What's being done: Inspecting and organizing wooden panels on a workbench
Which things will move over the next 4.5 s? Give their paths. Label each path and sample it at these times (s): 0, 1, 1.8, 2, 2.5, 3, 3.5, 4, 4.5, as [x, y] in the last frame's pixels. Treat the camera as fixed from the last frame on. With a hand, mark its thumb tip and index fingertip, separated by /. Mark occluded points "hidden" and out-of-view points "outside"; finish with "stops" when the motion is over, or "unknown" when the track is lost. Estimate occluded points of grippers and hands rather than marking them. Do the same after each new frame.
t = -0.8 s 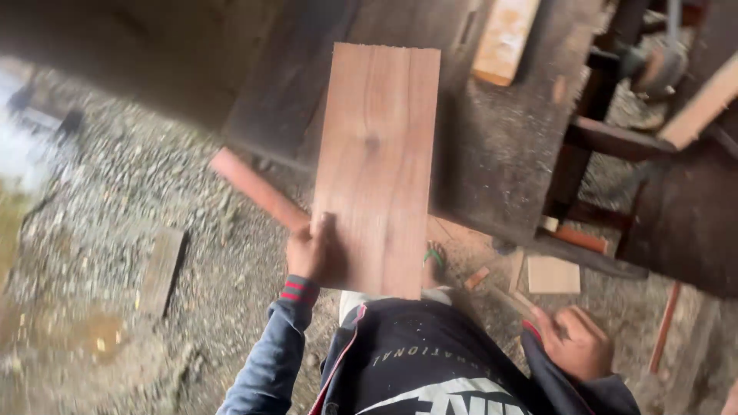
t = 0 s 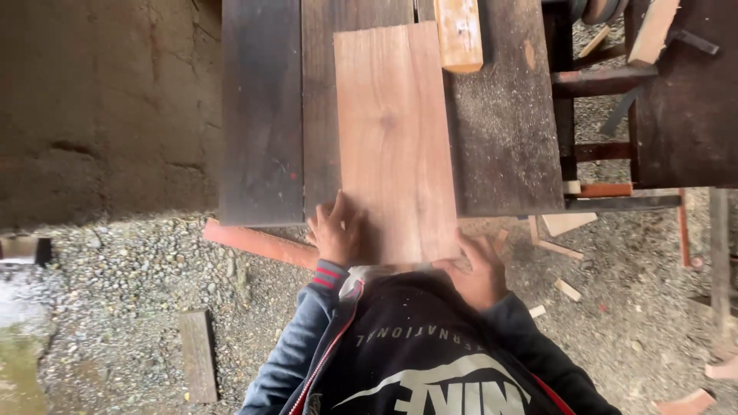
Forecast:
wide reddish wooden panel: [394, 144] [394, 95] [394, 72] [393, 65] [392, 36] [393, 26] [395, 1] outside outside
left hand: [362, 217]/[342, 195] [358, 172]/[339, 151] [356, 143]/[338, 122] [355, 134]/[338, 114] [354, 111]/[336, 83] [382, 151]/[386, 97] [380, 125]/[384, 71] [381, 94]/[381, 44] [379, 72]/[377, 26]
right hand: [436, 266]/[457, 231] [425, 217]/[447, 185] [424, 184]/[446, 155] [425, 176]/[446, 146] [428, 144]/[445, 116] [449, 134]/[475, 107] [519, 146]/[559, 132] [516, 147]/[555, 129] [516, 149]/[553, 130]

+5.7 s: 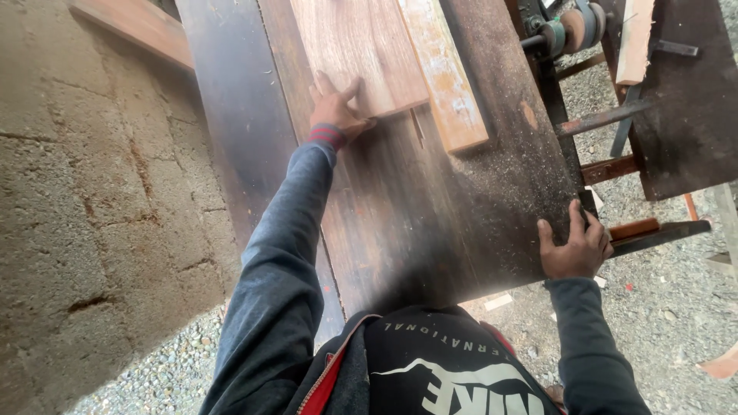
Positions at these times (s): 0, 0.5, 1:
wide reddish wooden panel: [355, 40] [347, 22] outside
left hand: [373, 123]/[357, 76] [364, 102]/[349, 52] [352, 64]/[337, 16]

